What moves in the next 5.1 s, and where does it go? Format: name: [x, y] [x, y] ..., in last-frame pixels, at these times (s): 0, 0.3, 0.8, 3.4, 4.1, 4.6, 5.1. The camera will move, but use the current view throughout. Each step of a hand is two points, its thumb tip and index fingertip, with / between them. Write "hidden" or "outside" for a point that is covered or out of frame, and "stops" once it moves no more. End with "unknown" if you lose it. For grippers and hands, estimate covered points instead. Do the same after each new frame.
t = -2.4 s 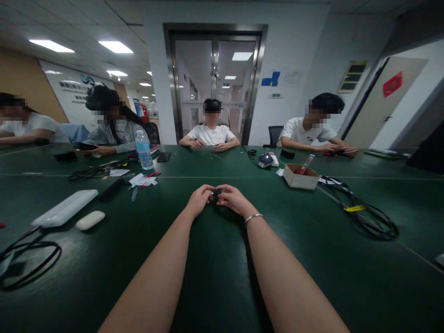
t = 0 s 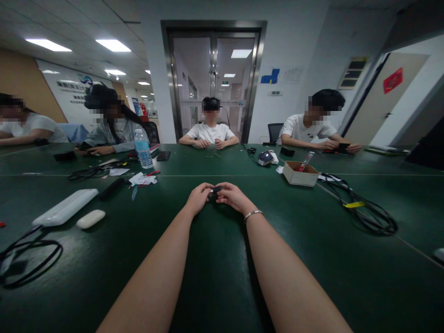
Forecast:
right hand: [217, 194]/[217, 187] [216, 194]/[216, 187] [215, 194]/[216, 188] [213, 194]/[211, 192] stops

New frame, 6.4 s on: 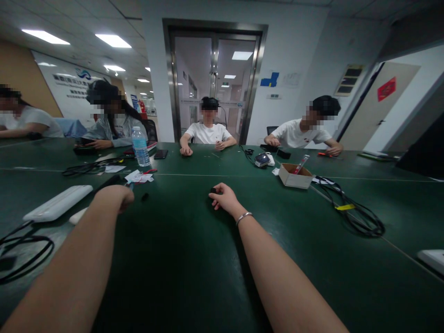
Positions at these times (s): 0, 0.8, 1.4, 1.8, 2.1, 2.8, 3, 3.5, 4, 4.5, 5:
tiny black USB plug: [145, 197] [184, 188] [206, 191] [209, 193] [208, 191] stops
right hand: [210, 195]/[214, 190] [209, 194]/[211, 190] [217, 189]/[219, 182] [214, 190]/[218, 186] [211, 193]/[217, 188] [213, 187]/[215, 188] [213, 188]/[216, 188] [211, 192]/[216, 185] [213, 190]/[217, 185] [211, 189]/[215, 186] [215, 184]/[219, 186]

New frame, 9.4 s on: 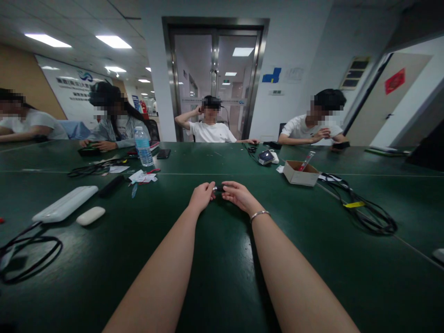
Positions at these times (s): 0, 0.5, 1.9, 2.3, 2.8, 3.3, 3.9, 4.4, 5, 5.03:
left hand: [215, 183]/[214, 192] [214, 185]/[215, 186] stops

